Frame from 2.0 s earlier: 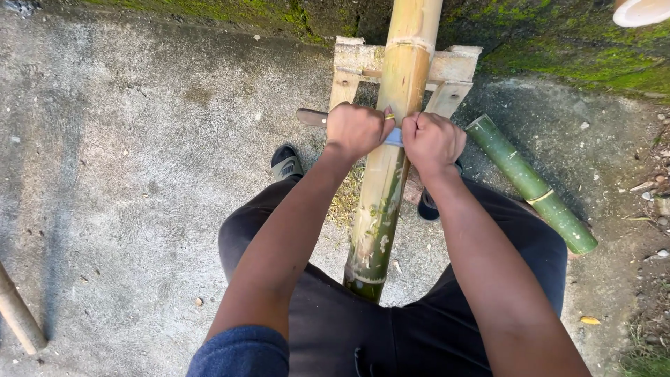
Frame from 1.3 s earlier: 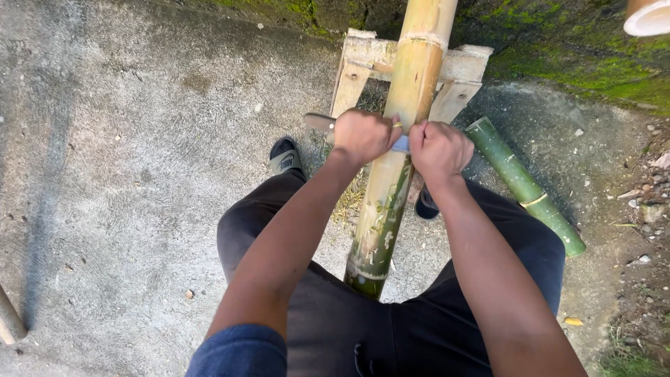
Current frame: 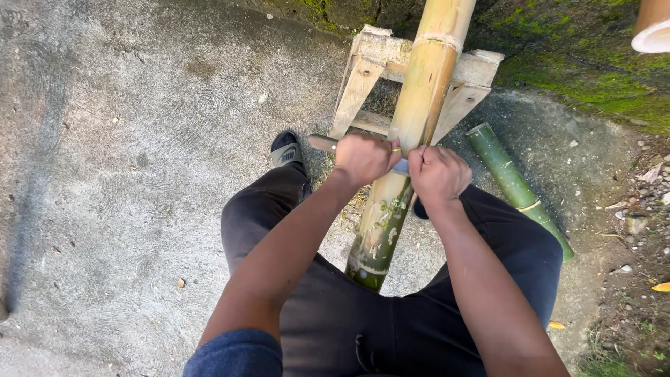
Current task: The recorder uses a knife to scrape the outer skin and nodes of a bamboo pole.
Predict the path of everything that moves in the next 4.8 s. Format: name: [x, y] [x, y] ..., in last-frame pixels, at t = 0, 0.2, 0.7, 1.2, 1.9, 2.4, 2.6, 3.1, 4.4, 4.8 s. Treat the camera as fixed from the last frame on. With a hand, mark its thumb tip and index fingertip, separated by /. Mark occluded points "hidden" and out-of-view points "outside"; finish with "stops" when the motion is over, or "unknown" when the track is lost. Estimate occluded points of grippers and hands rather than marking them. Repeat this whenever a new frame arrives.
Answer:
knife with wooden handle: [386, 161] [375, 193] [380, 185] [383, 190] [382, 194] [375, 205] [390, 164] [409, 62] [400, 100] [398, 108]
left hand: [402, 148]/[380, 157] [391, 179]/[366, 192] [394, 171]/[369, 185] [398, 182]/[369, 191] [396, 180]/[377, 190] [384, 189]/[366, 203] [407, 152]/[382, 164] [427, 43]/[400, 64] [418, 77]/[395, 99] [415, 87]/[393, 105]
right hand: [422, 145]/[424, 161] [409, 177]/[413, 192] [414, 168]/[418, 184] [417, 174]/[420, 190] [416, 179]/[420, 194] [404, 186]/[408, 204] [421, 141]/[426, 165] [442, 45]/[441, 53] [429, 81]/[429, 98] [428, 90]/[429, 104]

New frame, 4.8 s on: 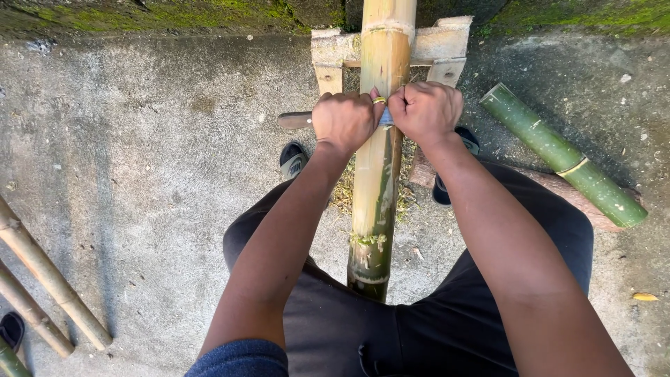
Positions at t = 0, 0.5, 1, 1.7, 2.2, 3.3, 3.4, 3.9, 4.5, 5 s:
knife with wooden handle: [370, 117] [372, 148] [368, 189] [370, 217] [368, 232] [374, 107] [378, 88] [375, 90] [374, 98] [374, 115]
left hand: [379, 93]/[363, 116] [380, 128]/[365, 148] [379, 175]/[364, 187] [377, 203]/[364, 214] [376, 218]/[364, 228] [388, 106]/[372, 101] [392, 83]/[366, 87] [393, 87]/[365, 86] [394, 82]/[360, 106] [388, 93]/[364, 116]
right hand: [398, 89]/[405, 103] [400, 120]/[410, 139] [399, 166]/[408, 182] [393, 195]/[403, 210] [392, 213]/[401, 220] [408, 112]/[422, 105] [407, 93]/[420, 84] [393, 94]/[413, 85] [395, 102]/[410, 98] [393, 119]/[409, 113]

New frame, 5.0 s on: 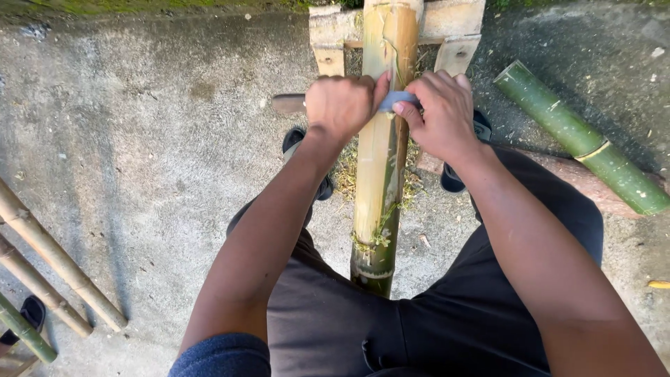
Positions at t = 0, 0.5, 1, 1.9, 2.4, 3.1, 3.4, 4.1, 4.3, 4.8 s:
knife with wooden handle: [373, 102] [377, 78] [377, 82] [371, 113] [377, 81] [373, 101] [373, 101] [377, 86] [376, 78] [371, 72]
left hand: [388, 76]/[362, 103] [393, 46]/[374, 79] [393, 51]/[373, 84] [384, 85]/[365, 116] [391, 51]/[374, 83] [388, 73]/[369, 105] [386, 73]/[369, 103] [389, 56]/[373, 88] [392, 47]/[371, 81] [385, 40]/[365, 76]
right hand: [394, 106]/[411, 98] [398, 82]/[420, 78] [398, 87]/[416, 80] [392, 118]/[408, 112] [403, 85]/[419, 81] [395, 104]/[412, 100] [394, 104]/[412, 100] [395, 92]/[412, 84] [398, 82]/[414, 78] [393, 75]/[409, 71]

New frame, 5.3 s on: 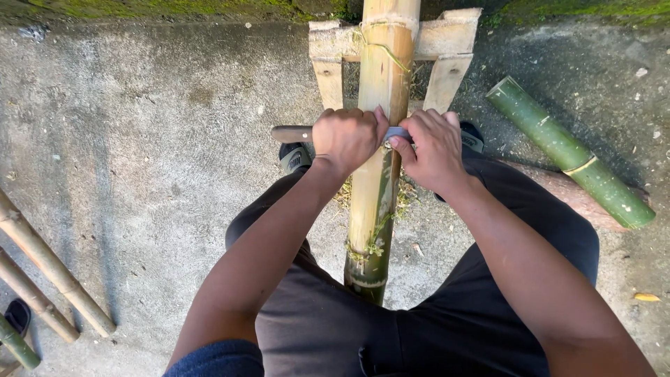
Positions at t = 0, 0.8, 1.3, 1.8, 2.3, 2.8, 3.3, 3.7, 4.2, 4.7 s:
knife with wooden handle: [370, 134] [372, 123] [372, 109] [368, 143] [367, 172] [374, 109] [377, 112] [375, 152] [375, 117] [378, 119]
left hand: [382, 110]/[365, 136] [384, 98]/[367, 126] [384, 84]/[366, 115] [377, 119]/[363, 143] [374, 149]/[361, 173] [401, 91]/[364, 117] [397, 88]/[371, 111] [387, 131]/[369, 150] [394, 96]/[369, 121] [395, 98]/[373, 116]
right hand: [389, 138]/[403, 132] [392, 125]/[407, 121] [392, 112]/[407, 109] [388, 145]/[402, 138] [386, 176]/[398, 168] [394, 119]/[408, 108] [396, 120]/[413, 113] [395, 159]/[410, 150] [392, 125]/[411, 118] [394, 127]/[414, 120]

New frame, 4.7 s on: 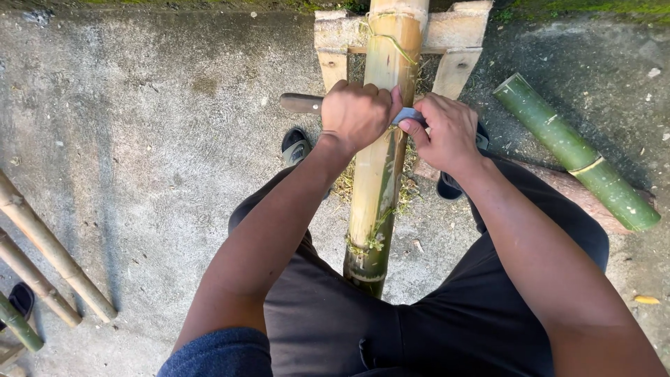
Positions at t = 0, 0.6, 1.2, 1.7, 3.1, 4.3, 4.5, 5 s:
knife with wooden handle: [381, 113] [379, 127] [378, 151] [376, 169] [371, 212] [375, 220] [376, 202] [373, 208]
left hand: [399, 91]/[376, 110] [395, 105]/[375, 125] [392, 131]/[372, 150] [391, 151]/[371, 169] [383, 197]/[365, 214] [384, 203]/[369, 217] [385, 186]/[369, 200] [381, 191]/[366, 206]
right hand: [398, 122]/[417, 115] [396, 135]/[415, 129] [394, 160]/[415, 154] [393, 176]/[413, 173] [395, 214]/[409, 219] [392, 226]/[409, 226] [395, 206]/[410, 207] [395, 212]/[409, 212]

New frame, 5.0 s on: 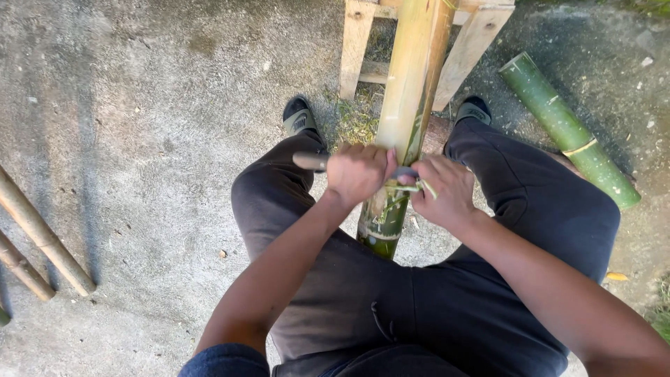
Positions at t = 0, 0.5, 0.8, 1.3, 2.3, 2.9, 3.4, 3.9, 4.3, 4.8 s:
knife with wooden handle: [383, 171] [383, 186] [382, 176] [379, 184] [386, 178] [388, 178] [388, 189] [379, 89] [505, 53] [544, 44]
left hand: [393, 154]/[375, 170] [393, 165]/[375, 179] [391, 163]/[377, 175] [388, 175]/[369, 187] [398, 166]/[379, 176] [399, 171]/[381, 181] [399, 179]/[381, 185] [350, 84]/[359, 123] [485, 66]/[482, 86] [389, 83]/[363, 118]
right hand: [405, 176]/[418, 176] [413, 202]/[414, 189] [404, 187]/[414, 185] [400, 195]/[408, 193] [401, 186]/[415, 183] [404, 187]/[417, 186] [403, 200]/[417, 200] [513, 135]/[553, 117] [427, 151]/[447, 104] [498, 64]/[496, 87]

